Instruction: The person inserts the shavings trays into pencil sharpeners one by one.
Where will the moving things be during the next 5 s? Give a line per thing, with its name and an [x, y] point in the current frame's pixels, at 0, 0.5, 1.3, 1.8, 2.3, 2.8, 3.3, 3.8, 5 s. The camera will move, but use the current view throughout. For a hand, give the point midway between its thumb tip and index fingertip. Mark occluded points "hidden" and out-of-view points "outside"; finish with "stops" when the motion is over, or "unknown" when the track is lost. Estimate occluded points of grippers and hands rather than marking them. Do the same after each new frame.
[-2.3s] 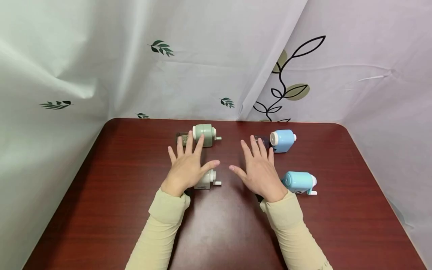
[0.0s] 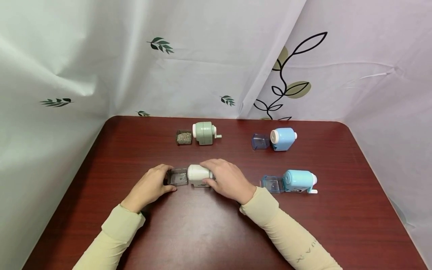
clear grey shavings tray: [178, 177] [181, 177] [184, 177] [185, 178] [186, 179] [186, 179] [186, 178] [188, 179] hidden
left hand: [169, 180] [173, 180] [178, 179] [180, 180] [184, 182] [187, 182] [188, 184] [191, 183] [193, 179]

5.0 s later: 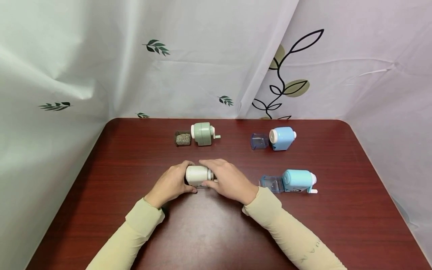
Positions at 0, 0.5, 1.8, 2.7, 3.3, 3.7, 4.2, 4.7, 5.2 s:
left hand: [191, 180] [200, 169] [262, 186] [263, 189] [267, 188] [268, 188] [269, 188] [271, 188] [274, 188]
right hand: [198, 173] [242, 163] [293, 180] stops

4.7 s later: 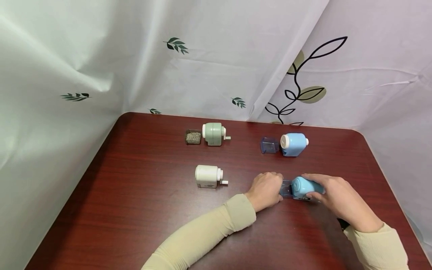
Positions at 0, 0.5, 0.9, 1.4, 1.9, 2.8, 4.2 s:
left hand: [280, 193] [283, 194] [285, 194] [286, 194] [287, 195] [290, 195] [294, 195]

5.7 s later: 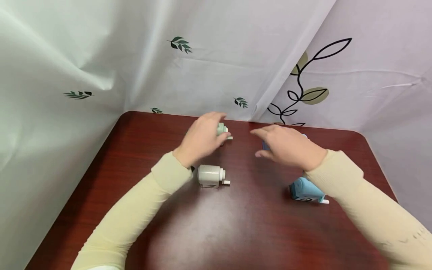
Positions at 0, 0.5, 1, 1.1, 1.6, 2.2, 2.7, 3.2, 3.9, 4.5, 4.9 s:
clear tray filled with shavings: [195, 137] [195, 137] [195, 137] [195, 136] [195, 136] [199, 137] [201, 138] [203, 138] stops
left hand: [225, 125] [195, 126] [187, 135] [187, 136] [187, 136] [192, 137] [195, 137] [198, 137] [202, 136] [205, 137] [205, 138]
right hand: [252, 144] [222, 126] [209, 129] stops

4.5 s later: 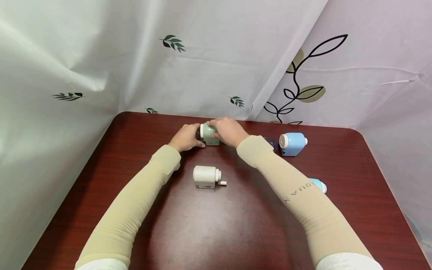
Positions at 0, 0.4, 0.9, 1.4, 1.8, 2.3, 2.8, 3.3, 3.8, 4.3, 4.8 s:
left hand: [201, 137] [201, 138] [203, 137] [203, 136] [204, 126] [236, 115] [255, 124] [260, 148] [262, 150] [265, 150] [270, 150]
right hand: [206, 130] [206, 130] [206, 129] [206, 129] [213, 123] [250, 121] [275, 129] [285, 138] [287, 143] stops

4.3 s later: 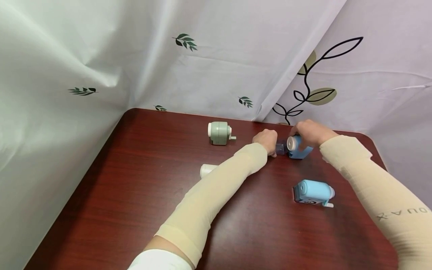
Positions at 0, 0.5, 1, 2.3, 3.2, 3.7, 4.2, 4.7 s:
left hand: [273, 151] [278, 152] [281, 153] [288, 153] stops

